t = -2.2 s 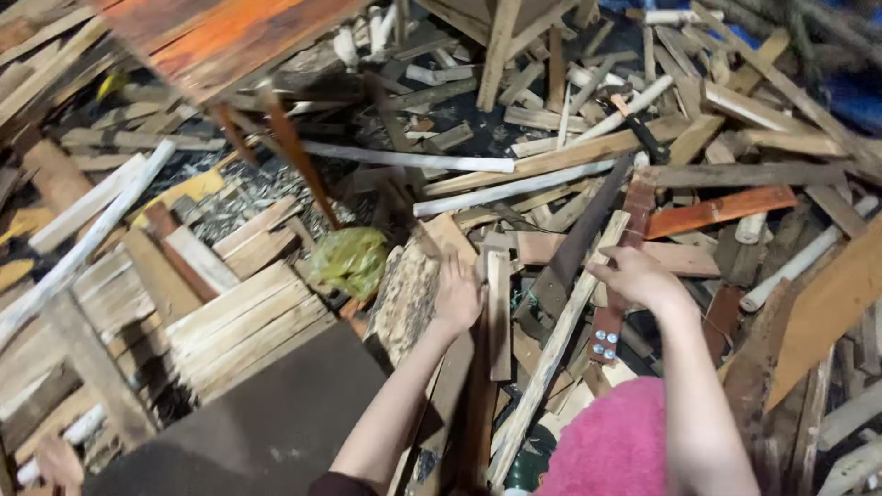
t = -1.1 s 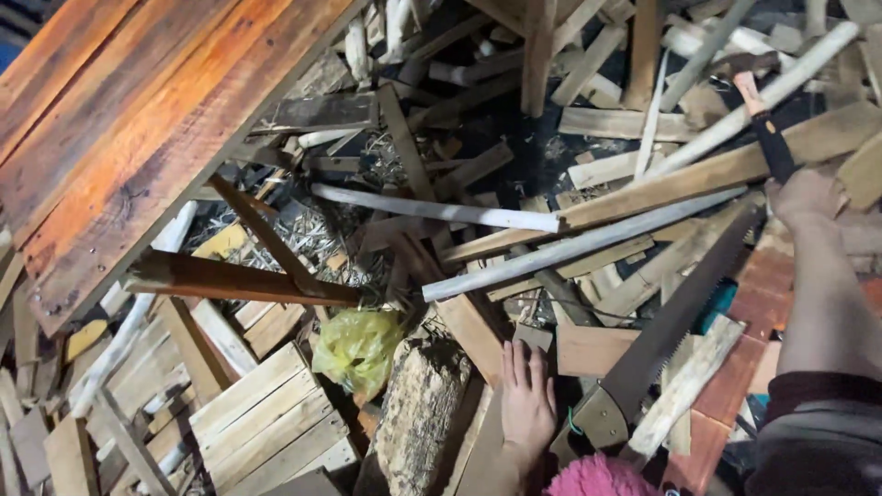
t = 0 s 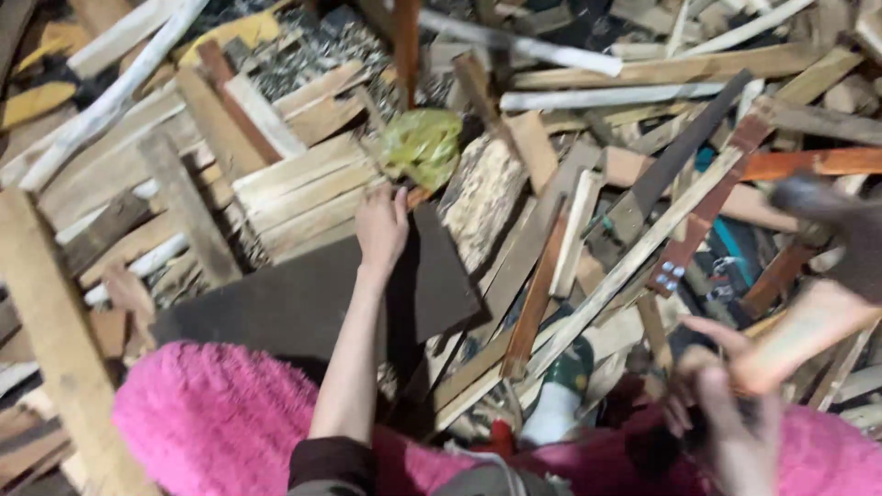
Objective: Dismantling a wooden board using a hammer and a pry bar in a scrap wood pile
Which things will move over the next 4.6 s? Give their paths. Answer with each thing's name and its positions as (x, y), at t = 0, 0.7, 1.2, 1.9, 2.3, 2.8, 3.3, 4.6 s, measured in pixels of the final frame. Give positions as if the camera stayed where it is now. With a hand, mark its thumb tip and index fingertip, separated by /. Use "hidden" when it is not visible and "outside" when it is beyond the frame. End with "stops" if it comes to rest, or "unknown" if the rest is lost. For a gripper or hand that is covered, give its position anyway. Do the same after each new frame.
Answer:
claw hammer with black grip: (751, 372) (466, 343) (460, 342) (465, 318) (444, 319) (436, 290) (441, 286) (485, 299)
left hand: (402, 193)/(393, 193) (375, 193)/(377, 210) (373, 191)/(386, 213) (375, 183)/(354, 173) (379, 184)/(362, 174) (393, 207)/(354, 197) (391, 209)/(356, 197) (387, 212)/(353, 197)
right hand: (707, 369)/(693, 323) (498, 337)/(500, 326) (493, 338)/(504, 345) (507, 323)/(515, 321) (491, 307)/(482, 309) (473, 269)/(477, 291) (470, 263)/(481, 287) (510, 303)/(523, 316)

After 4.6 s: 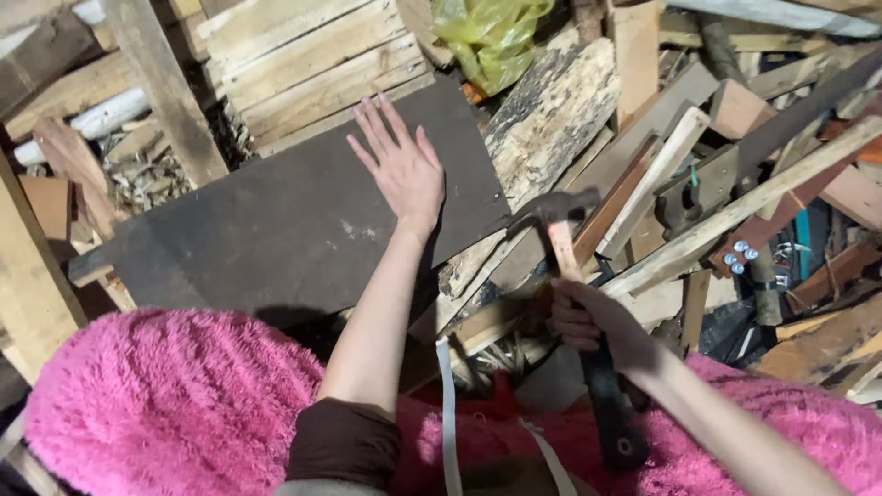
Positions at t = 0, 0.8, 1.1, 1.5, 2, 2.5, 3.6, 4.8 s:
claw hammer with black grip: (583, 314) (553, 304) (625, 402) (660, 409) (787, 454) (782, 460) (770, 470) (626, 359)
long pale wooden stick: (744, 207) (744, 207) (744, 207) (744, 207) (744, 207) (722, 228) (729, 228) (729, 228)
left hand: (420, 129)/(379, 99) (415, 132)/(376, 101) (418, 116)/(381, 85) (417, 140)/(411, 112) (550, 306)/(559, 288) (557, 324)/(573, 280) (564, 296)/(564, 291) (437, 117)/(401, 77)
right hand: (560, 285)/(576, 306) (543, 313)/(553, 310) (624, 405)/(619, 398) (663, 415)/(661, 435) (805, 457)/(791, 464) (819, 457)/(803, 468) (803, 458)/(797, 470) (610, 350)/(610, 372)

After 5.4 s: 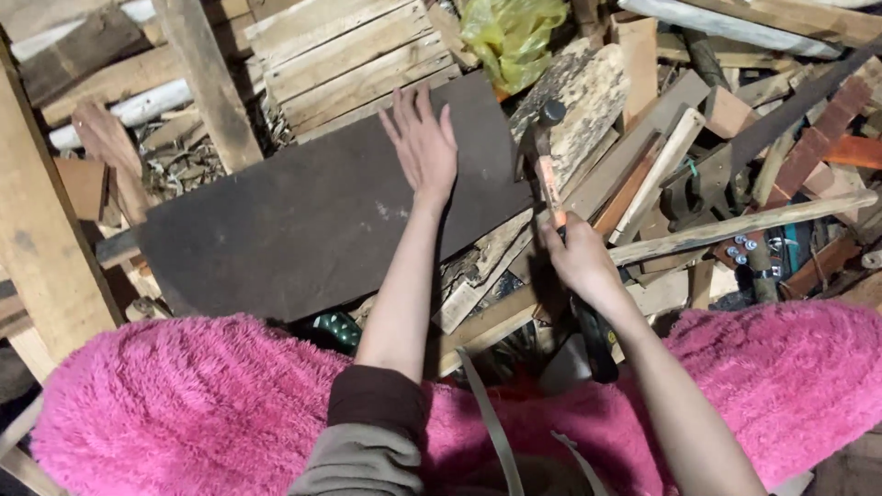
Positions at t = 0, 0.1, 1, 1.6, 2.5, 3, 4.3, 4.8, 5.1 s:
claw hammer with black grip: (564, 241) (557, 237) (586, 251) (625, 271) (708, 364) (596, 398) (570, 388) stops
dark brown wooden board: (331, 207) (331, 207) (344, 216) (346, 220) (339, 243) (389, 312) (523, 306) (491, 291) (449, 319)
left hand: (446, 108)/(421, 86) (447, 104)/(423, 85) (467, 100)/(448, 92) (456, 69)/(440, 121) (126, 300)/(307, 304) outside/(406, 461) unknown
right hand: (550, 229)/(557, 236) (540, 222)/(551, 241) (568, 232)/(564, 235) (608, 250)/(603, 254) (675, 351)/(689, 320) (589, 320)/(611, 279) (745, 437)/(745, 418) (714, 380)/(725, 366) (729, 354)/(718, 369)

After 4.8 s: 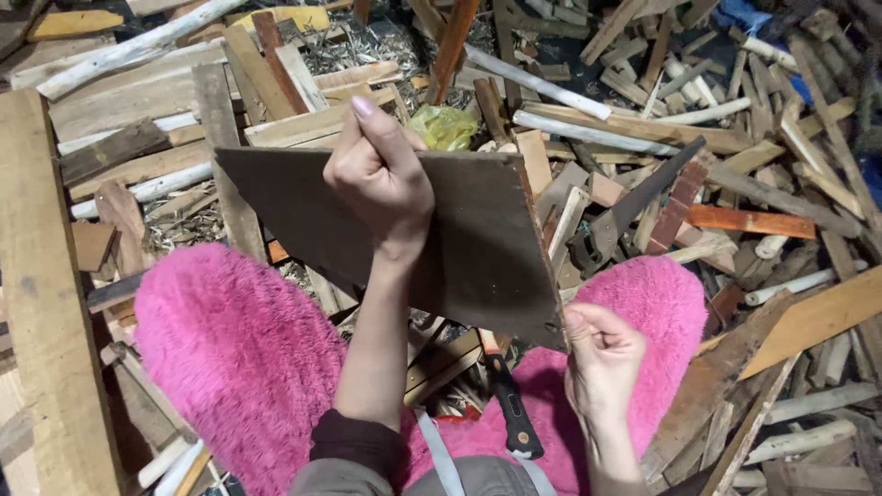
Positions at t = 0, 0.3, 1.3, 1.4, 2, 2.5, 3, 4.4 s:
dark brown wooden board: (413, 234) (391, 242) (371, 198) (374, 199) (363, 201) (363, 206) (364, 198) (421, 183)
left hand: (364, 103)/(415, 151) (382, 117)/(438, 169) (531, 163)/(489, 183) (526, 149)/(482, 178) (521, 170)/(493, 198) (543, 183)/(509, 203) (524, 170)/(494, 194) (266, 246)/(281, 273)
right hand: (565, 319)/(569, 308) (561, 291)/(562, 307) (517, 224)/(508, 234) (514, 218)/(504, 239) (506, 240)/(491, 243) (507, 248)/(491, 229) (524, 234)/(511, 222) (545, 207)/(544, 188)

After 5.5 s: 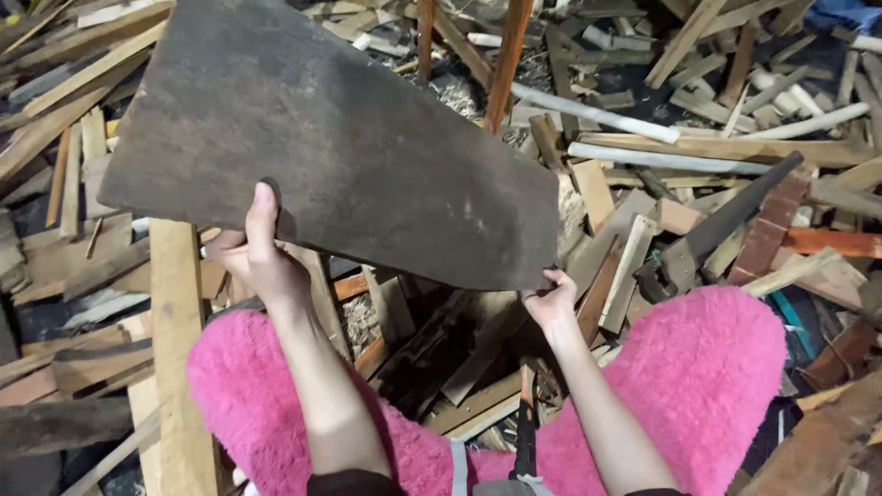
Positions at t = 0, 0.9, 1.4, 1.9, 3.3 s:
dark brown wooden board: (345, 152) (479, 105) (532, 119) (497, 113) (438, 96)
left hand: (260, 200)/(260, 240) (499, 118)/(462, 64) outside (435, 113)/(413, 101) (392, 136)/(372, 160)
right hand: (546, 270)/(544, 264) (524, 236)/(529, 219) (567, 234)/(563, 222) (617, 282)/(620, 275) (680, 312)/(711, 289)

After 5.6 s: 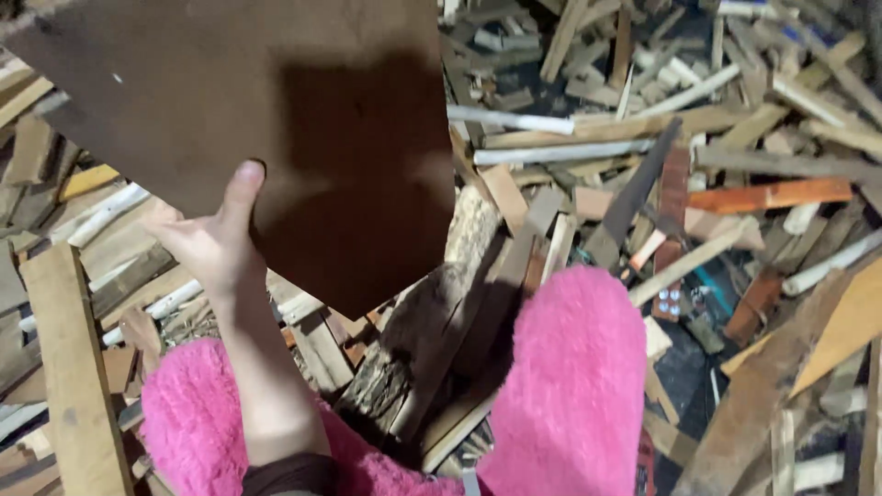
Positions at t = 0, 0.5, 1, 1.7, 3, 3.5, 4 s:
dark brown wooden board: (289, 131) (295, 108) (300, 143) (311, 146) (326, 160) (321, 148) (315, 144)
long-handled hooked blade: hidden hidden (530, 275) (552, 259) (568, 315) (512, 319) (515, 320)
left hand: (245, 169)/(217, 159) (251, 145)/(223, 143) (261, 173)/(233, 161) (257, 212)/(238, 196) (281, 196)/(271, 200) (272, 206)/(259, 199) (272, 208)/(257, 207)

